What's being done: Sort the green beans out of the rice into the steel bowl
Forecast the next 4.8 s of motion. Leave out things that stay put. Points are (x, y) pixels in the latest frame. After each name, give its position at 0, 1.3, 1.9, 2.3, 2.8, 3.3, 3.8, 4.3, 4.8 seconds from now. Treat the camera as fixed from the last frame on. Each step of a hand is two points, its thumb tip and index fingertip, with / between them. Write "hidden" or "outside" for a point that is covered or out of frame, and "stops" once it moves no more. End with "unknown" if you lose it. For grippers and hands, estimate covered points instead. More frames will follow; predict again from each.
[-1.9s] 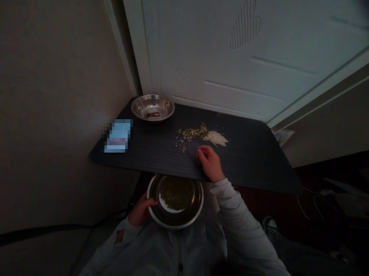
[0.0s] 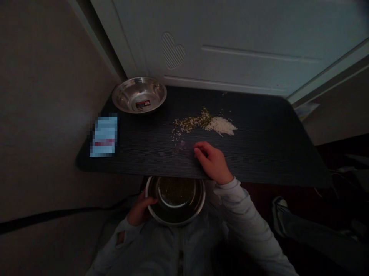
clear plastic scraper card: (187, 149) (180, 161) (181, 160) (185, 154) (190, 151) (182, 143) (180, 141) (188, 142) (195, 144)
right hand: (195, 150)/(193, 148) (187, 163)/(187, 163) (189, 162)/(188, 161) (193, 155)/(193, 156) (197, 151)/(198, 152) (188, 143)/(188, 144) (187, 143)/(188, 145) (193, 145)/(195, 150) (200, 147)/(203, 153)

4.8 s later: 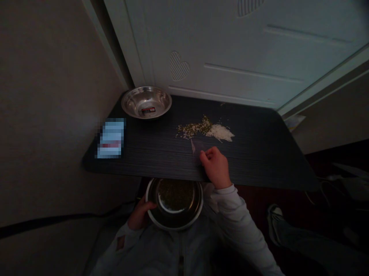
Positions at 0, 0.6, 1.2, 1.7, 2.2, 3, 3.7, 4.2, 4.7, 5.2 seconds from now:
clear plastic scraper card: (197, 148) (214, 146) (222, 140) (217, 132) (175, 148) (169, 169) (169, 168) (175, 164) (208, 127) (192, 128)
right hand: (202, 151)/(204, 157) (219, 148)/(222, 153) (227, 140)/(228, 142) (220, 138)/(218, 140) (182, 147)/(182, 148) (175, 166)/(178, 166) (177, 170)/(177, 167) (183, 164)/(181, 162) (215, 131)/(214, 130) (197, 132)/(194, 130)

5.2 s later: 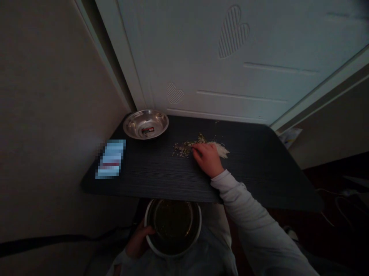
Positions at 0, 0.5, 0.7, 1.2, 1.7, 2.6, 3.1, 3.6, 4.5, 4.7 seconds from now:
clear plastic scraper card: (188, 146) (187, 153) (186, 157) (190, 154) (181, 153) (183, 170) (193, 173) (189, 175) (192, 178) (191, 182)
small batch of mixed rice and beans: hidden hidden (185, 160) (184, 160) (184, 160) (183, 169) (188, 171) stops
left hand: (155, 231)/(160, 208) (156, 229)/(162, 209) (155, 230)/(161, 208) (155, 231)/(161, 209) (155, 231)/(162, 213) (156, 231)/(161, 211) (155, 232)/(161, 210) (153, 233)/(159, 210) (155, 230)/(160, 211) (155, 230)/(158, 216)
right hand: (193, 150)/(190, 149) (192, 155)/(189, 154) (192, 159)/(188, 159) (196, 155)/(193, 153) (186, 155)/(183, 154) (195, 171)/(191, 172) (204, 174)/(199, 172) (200, 178)/(195, 176) (202, 180)/(199, 178) (201, 183)/(197, 181)

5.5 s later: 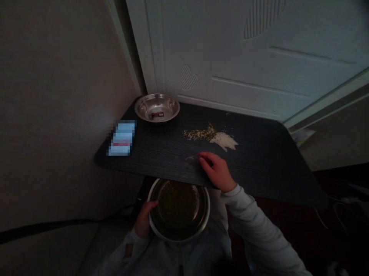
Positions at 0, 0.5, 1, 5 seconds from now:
clear plastic scraper card: (193, 159) (190, 163) (186, 168) (206, 157)
right hand: (201, 160)/(196, 157) (198, 165)/(194, 163) (195, 169)/(193, 167) (215, 160)/(212, 157)

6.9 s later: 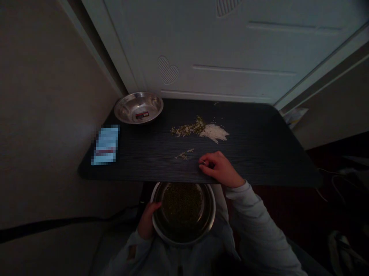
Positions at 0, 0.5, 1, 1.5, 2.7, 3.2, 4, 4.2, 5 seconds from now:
clear plastic scraper card: (193, 164) (190, 168) (200, 152) (197, 155) (194, 158) (193, 159) (191, 159) (190, 160) (182, 165)
right hand: (200, 167)/(199, 165) (198, 173)/(197, 170) (208, 153)/(207, 150) (205, 156)/(203, 154) (203, 160)/(201, 158) (202, 160)/(200, 158) (200, 161)/(198, 159) (198, 162)/(196, 160) (190, 168)/(188, 165)

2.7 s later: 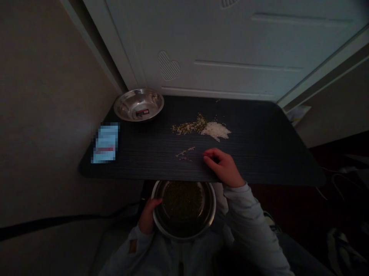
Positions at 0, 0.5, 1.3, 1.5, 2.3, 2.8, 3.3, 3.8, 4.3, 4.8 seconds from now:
clear plastic scraper card: (195, 156) (194, 157) (192, 157) (190, 158) (183, 163) (183, 165) (200, 153) (197, 157) (197, 159) (197, 160)
right hand: (204, 158)/(202, 157) (203, 158)/(201, 157) (201, 159)/(199, 158) (199, 160)/(197, 158) (190, 166)/(188, 163) (193, 167)/(190, 165) (209, 154)/(206, 151) (207, 157)/(204, 155) (207, 158)/(204, 158) (206, 160)/(204, 159)

